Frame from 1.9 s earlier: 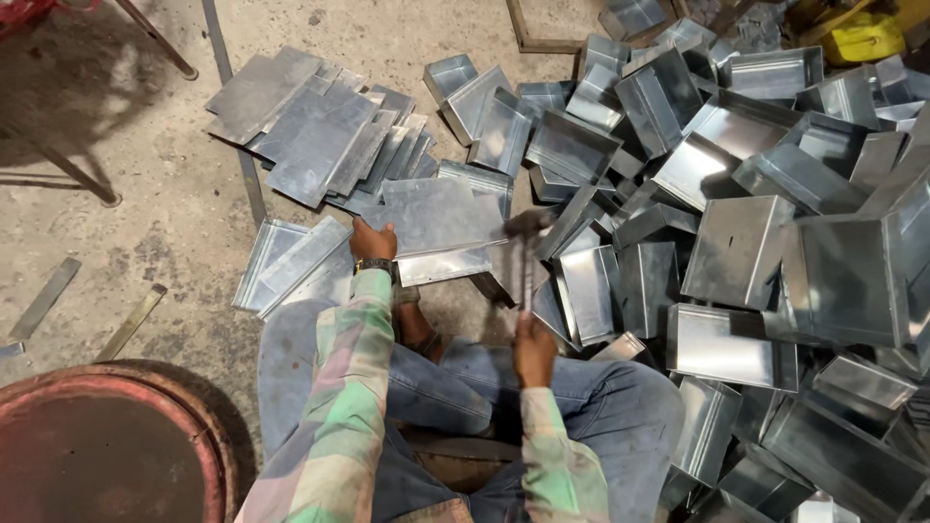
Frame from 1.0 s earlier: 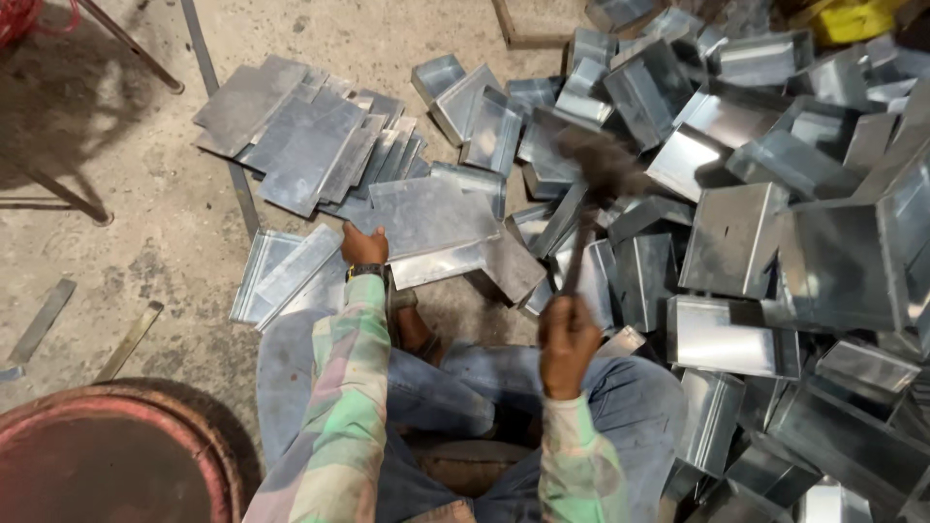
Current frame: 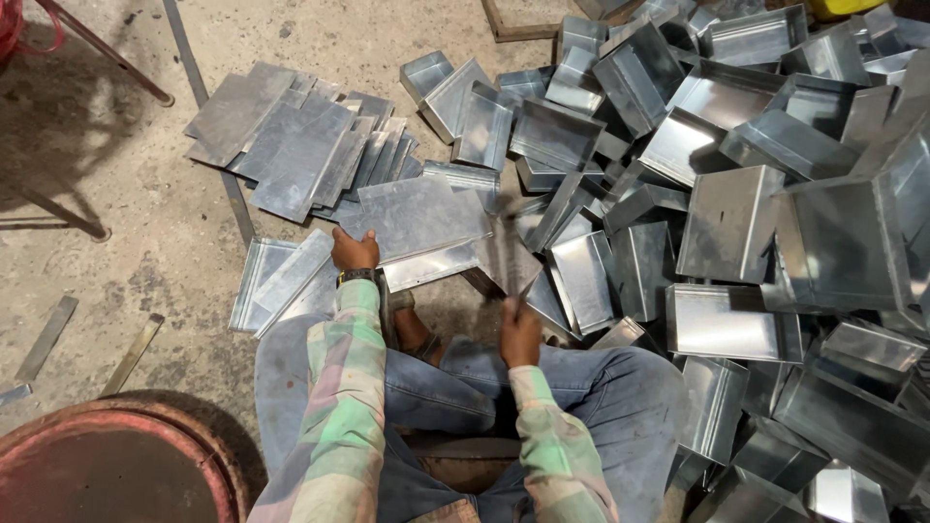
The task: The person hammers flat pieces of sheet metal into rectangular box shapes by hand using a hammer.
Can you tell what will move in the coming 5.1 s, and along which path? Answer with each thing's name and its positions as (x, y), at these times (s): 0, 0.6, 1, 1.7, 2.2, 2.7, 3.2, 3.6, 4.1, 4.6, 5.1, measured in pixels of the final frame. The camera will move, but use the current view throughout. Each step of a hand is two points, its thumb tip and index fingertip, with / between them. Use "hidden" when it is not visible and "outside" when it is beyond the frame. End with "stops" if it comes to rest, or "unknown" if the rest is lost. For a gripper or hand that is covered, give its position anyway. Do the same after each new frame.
hammer: (509, 250) (510, 257) (544, 233) (505, 254) (498, 261) (517, 256) (526, 250) (495, 258) (491, 260) (500, 258) (553, 248)
notched dull metal sheet with flap: (417, 227) (412, 225) (416, 222) (412, 218) (414, 220) (416, 221) (417, 223) (414, 219) (414, 224) (417, 227) (469, 231)
left hand: (372, 230)/(338, 228) (370, 228)/(337, 226) (368, 230)/(338, 227) (370, 226)/(340, 226) (371, 226)/(341, 226) (372, 224)/(341, 222) (371, 224)/(342, 223) (371, 226)/(341, 226) (371, 227)/(340, 226) (371, 229)/(336, 228) (463, 293)/(462, 294)
right hand: (510, 295)/(512, 301) (515, 301)/(518, 308) (528, 296)/(523, 306) (512, 302)/(515, 304) (506, 306)/(507, 313) (515, 305)/(512, 318) (521, 306)/(516, 310) (504, 307)/(507, 308) (499, 309)/(496, 312) (504, 309)/(502, 313) (543, 299)/(532, 302)

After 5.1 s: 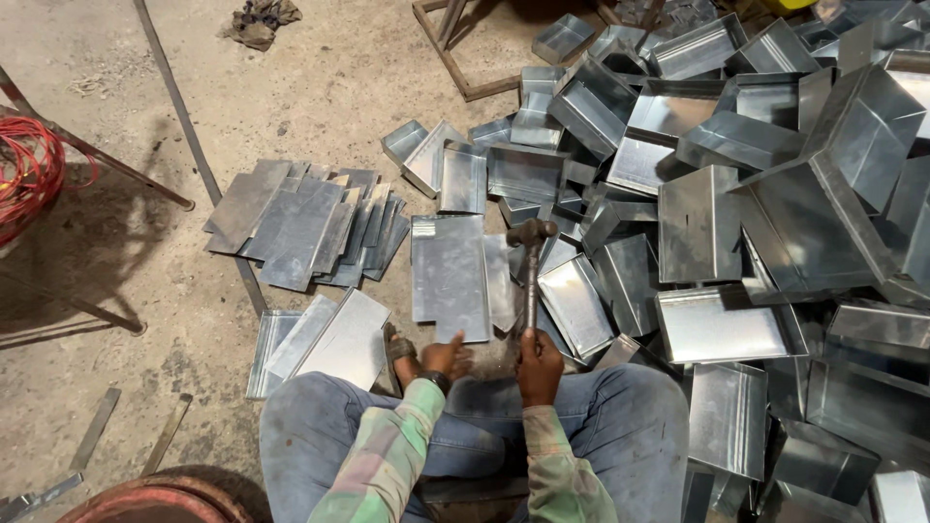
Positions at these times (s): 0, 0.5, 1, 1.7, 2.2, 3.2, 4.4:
hammer: (529, 279) (568, 278) (539, 283) (498, 295) (599, 259) (662, 307) (484, 295)
notched dull metal sheet with flap: (458, 276) (459, 268) (415, 300) (422, 305) stops
left hand: (460, 337)/(461, 338) (439, 257)/(407, 220) (385, 307)/(345, 290) (379, 300)/(351, 295) (382, 300)/(352, 295) (376, 295)/(345, 294) (379, 300)/(352, 299)
right hand: (527, 330)/(518, 335) (543, 314)/(536, 314) (530, 314)/(519, 327) (496, 331)/(501, 343) (551, 309)/(546, 311) (603, 320)/(575, 287) (495, 317)/(500, 335)

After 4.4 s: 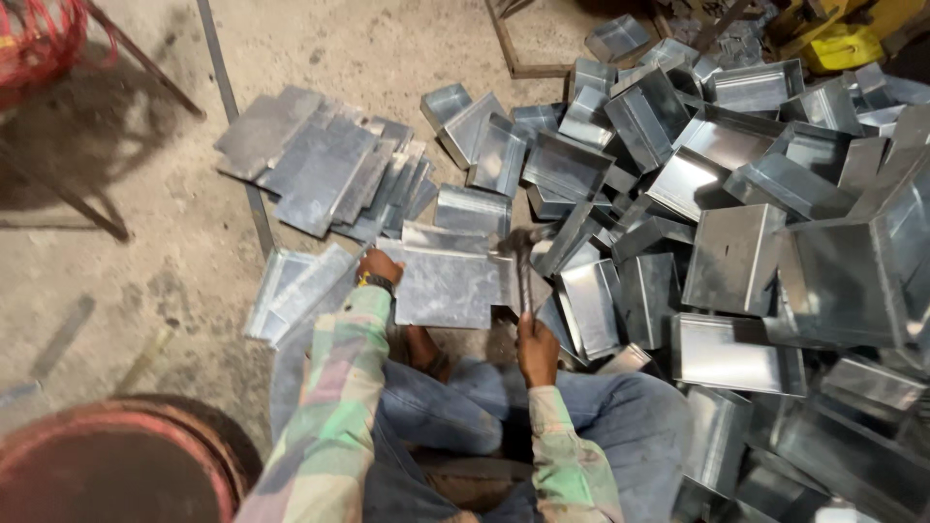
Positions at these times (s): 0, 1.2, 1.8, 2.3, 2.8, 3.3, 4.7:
hammer: (523, 279) (753, 300) (704, 254) (495, 273) (613, 269) (645, 245) (602, 255)
right hand: (532, 303)/(529, 321) (627, 301)/(607, 290) (627, 305)/(603, 300) (505, 316)/(509, 329) (567, 299)/(557, 292) (600, 305)/(581, 307) (567, 310)/(552, 313)

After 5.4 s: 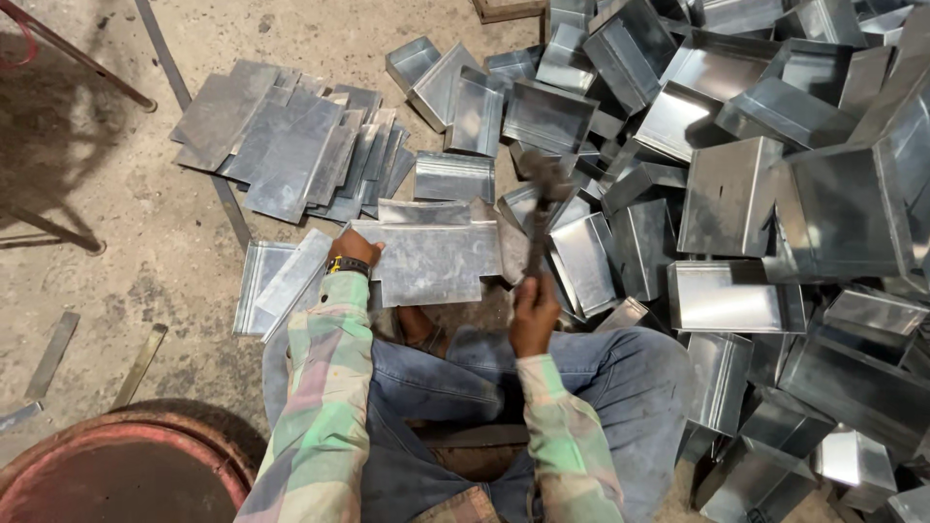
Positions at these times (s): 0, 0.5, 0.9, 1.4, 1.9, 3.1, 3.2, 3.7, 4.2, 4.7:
hammer: (539, 230) (581, 231) (520, 242) (506, 253) (504, 248) (549, 233) (524, 247) (506, 250) (518, 249) (518, 239)
right hand: (529, 283)/(523, 289) (558, 294)/(543, 287) (523, 293)/(520, 300) (514, 296)/(515, 294) (514, 289)/(517, 288) (538, 289)/(540, 282) (529, 290)/(534, 284) (514, 294)/(523, 289) (523, 292)/(526, 286) (517, 293)/(519, 287)

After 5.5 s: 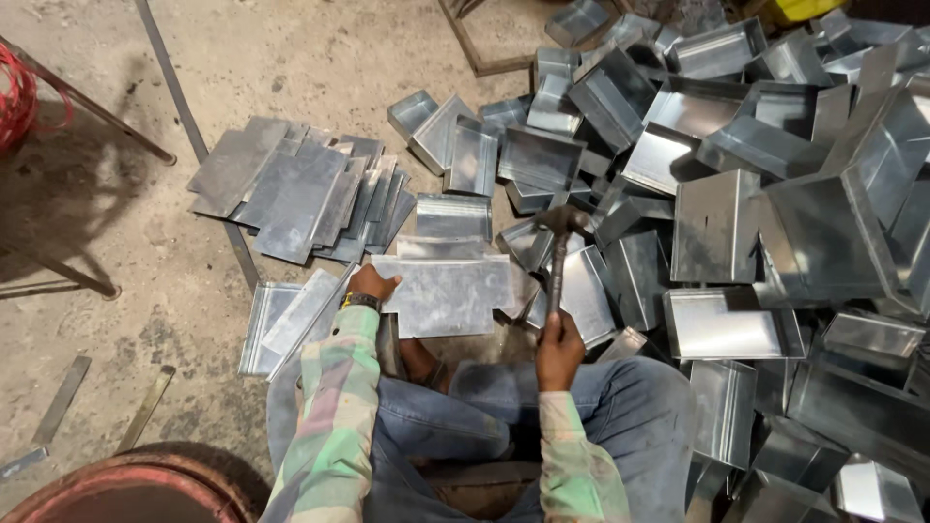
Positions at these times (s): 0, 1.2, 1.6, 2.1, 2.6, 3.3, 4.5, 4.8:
hammer: (558, 264) (533, 275) (540, 270) (565, 268) (554, 274) (525, 285) (527, 282) (516, 284)
notched dull metal sheet with flap: (443, 288) (324, 186) (307, 197) stops
notched shiny metal sheet with flap: (307, 318) (307, 318) (367, 299) (396, 259) (452, 264) (468, 281) (443, 284) (444, 286)
left hand: (400, 275)/(374, 271) (276, 243)/(282, 246) (341, 283)/(326, 280) (373, 226)/(371, 222) (478, 227)/(477, 225) (481, 242)/(458, 216) (394, 278)/(369, 278) (400, 281)/(376, 281)
right hand: (552, 312)/(545, 314) (535, 312)/(530, 314) (541, 312)/(534, 314) (557, 308)/(550, 309) (539, 313)/(538, 322) (523, 324)/(521, 329) (526, 320)/(531, 328) (518, 322)/(525, 329)

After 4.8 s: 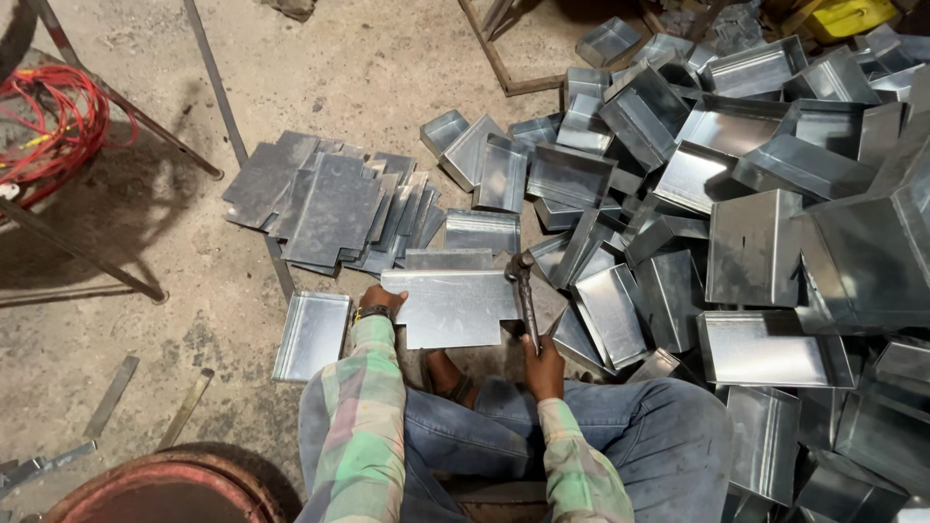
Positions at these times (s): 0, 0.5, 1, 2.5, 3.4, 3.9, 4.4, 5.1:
hammer: (525, 299) (539, 287) (595, 285) (673, 287) (525, 296) (770, 329) (571, 268) (538, 274)
right hand: (526, 337)/(533, 345) (541, 330)/(533, 346) (550, 325)/(544, 323) (591, 324)/(572, 320) (522, 328)/(524, 350) (646, 340)/(620, 318) (563, 329)/(550, 345) (538, 329)/(532, 346)

